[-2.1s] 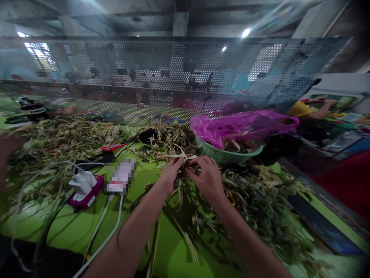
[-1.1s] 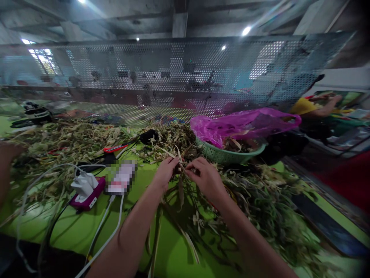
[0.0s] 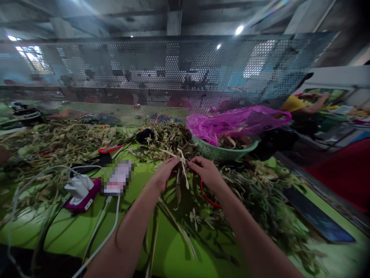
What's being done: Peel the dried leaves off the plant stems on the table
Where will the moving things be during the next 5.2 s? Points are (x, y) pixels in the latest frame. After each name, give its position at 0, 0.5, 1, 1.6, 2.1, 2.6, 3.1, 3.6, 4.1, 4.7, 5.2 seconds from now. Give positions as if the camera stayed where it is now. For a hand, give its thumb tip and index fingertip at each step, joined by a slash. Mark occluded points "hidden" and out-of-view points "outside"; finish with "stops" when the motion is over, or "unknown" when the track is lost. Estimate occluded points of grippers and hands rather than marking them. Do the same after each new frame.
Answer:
left hand: (182, 158)/(184, 162) (182, 158)/(180, 161) (189, 165)/(190, 167) (190, 165)/(192, 168) (201, 178)/(200, 179) (183, 160)/(183, 160) (186, 163)/(185, 163) (183, 160)/(181, 158) (184, 160)/(183, 162) (187, 162)/(187, 160) (189, 166)/(190, 162)
right hand: (188, 162)/(189, 168) (190, 161)/(191, 167) (190, 161)/(188, 162) (196, 156)/(194, 153) (189, 165)/(190, 167) (190, 161)/(189, 159) (192, 161)/(192, 163) (185, 168)/(186, 169) (188, 163)/(188, 165) (187, 163)/(186, 158) (192, 159)/(194, 161)

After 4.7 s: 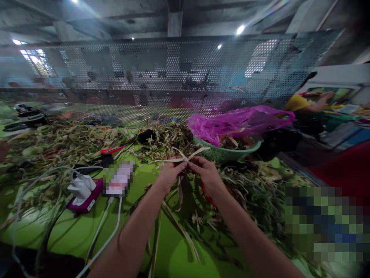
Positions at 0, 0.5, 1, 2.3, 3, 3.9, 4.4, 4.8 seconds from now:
left hand: (189, 163)/(188, 161) (191, 167)/(192, 163) (190, 164)/(192, 164) (188, 164)/(187, 165) (188, 165)/(188, 165) (187, 162)/(187, 163) (182, 159)/(182, 164) unknown
right hand: (188, 164)/(188, 159) (194, 160)/(196, 161) (191, 161)/(188, 158) (192, 161)/(191, 165) (192, 165)/(192, 165) (190, 161)/(191, 164) (187, 165)/(190, 170) (183, 170)/(180, 166)

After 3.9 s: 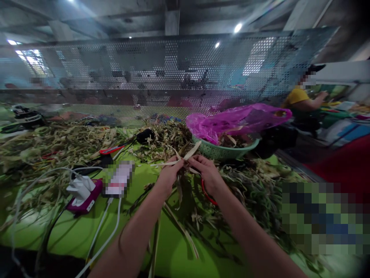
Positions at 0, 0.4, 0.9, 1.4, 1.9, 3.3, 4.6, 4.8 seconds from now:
bundle of dried leaf strips: (183, 162) (180, 162) (181, 166) (181, 163) (178, 162) (175, 159) (184, 163) (185, 163)
right hand: (189, 160)/(190, 163) (186, 164)/(189, 169) (182, 169)/(179, 165) (188, 164)/(187, 161) (189, 167)/(181, 162) (188, 186)/(181, 179) (192, 158)/(194, 158) (191, 158)/(191, 158)

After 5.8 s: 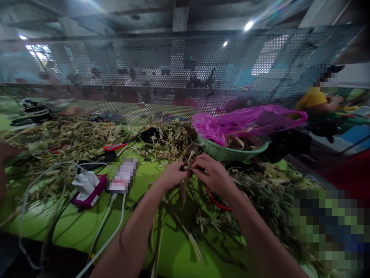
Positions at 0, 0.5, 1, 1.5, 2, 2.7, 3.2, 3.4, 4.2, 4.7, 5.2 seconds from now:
left hand: (191, 174)/(189, 175) (191, 174)/(188, 176) (193, 176)/(191, 177) (199, 173)/(196, 173) (193, 168)/(190, 171) (188, 160)/(188, 161) (187, 158)/(188, 162) (185, 157)/(186, 159) (184, 156)/(185, 161) (188, 161)/(191, 165) (199, 170)/(201, 174)
right hand: (195, 169)/(194, 172) (193, 168)/(189, 167) (195, 170)/(186, 167) (196, 168)/(189, 162) (193, 169)/(185, 165) (190, 171)/(188, 171) (193, 171)/(194, 174) (191, 168)/(192, 172) (195, 163)/(193, 162) (194, 163)/(193, 167) (198, 161)/(199, 162)

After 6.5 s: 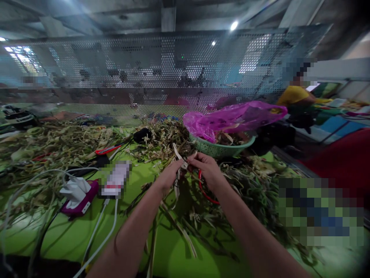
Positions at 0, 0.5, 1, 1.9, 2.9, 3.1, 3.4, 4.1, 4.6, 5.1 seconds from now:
left hand: (184, 159)/(191, 165) (180, 157)/(183, 159) (179, 156)/(179, 161) (178, 156)/(180, 160) (185, 161)/(186, 159) (189, 165)/(190, 163) (191, 166)/(191, 163) (185, 160)/(183, 160) (189, 162)/(188, 159) (185, 162)/(184, 161)
right hand: (188, 158)/(190, 162) (185, 160)/(188, 168) (187, 162)/(191, 168) (182, 166)/(179, 164) (189, 158)/(187, 156) (190, 159)/(192, 159) (191, 157)/(195, 158) (185, 161)/(186, 160) (189, 157)/(191, 159) (185, 161)/(186, 160)

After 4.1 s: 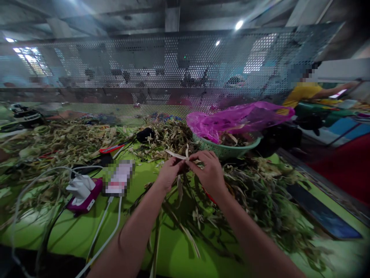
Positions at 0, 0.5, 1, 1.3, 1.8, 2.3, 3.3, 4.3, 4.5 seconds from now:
bundle of dried leaf strips: (185, 161) (189, 162) (185, 162) (188, 162) (193, 163) (190, 161) (183, 159) stops
left hand: (190, 160)/(187, 160) (193, 162)/(192, 159) (188, 163)/(188, 161) (191, 162)/(190, 160) (194, 170)/(194, 165) (184, 156)/(185, 159) (184, 158)/(184, 159) (188, 159)/(187, 159) (185, 158)/(184, 158)
right hand: (189, 162)/(189, 160) (193, 158)/(195, 160) (189, 161)/(190, 160) (192, 159)/(192, 159) (198, 155)/(201, 156) (195, 157)/(197, 158) (187, 163)/(186, 164) (196, 155)/(194, 160) (194, 160)/(194, 163)

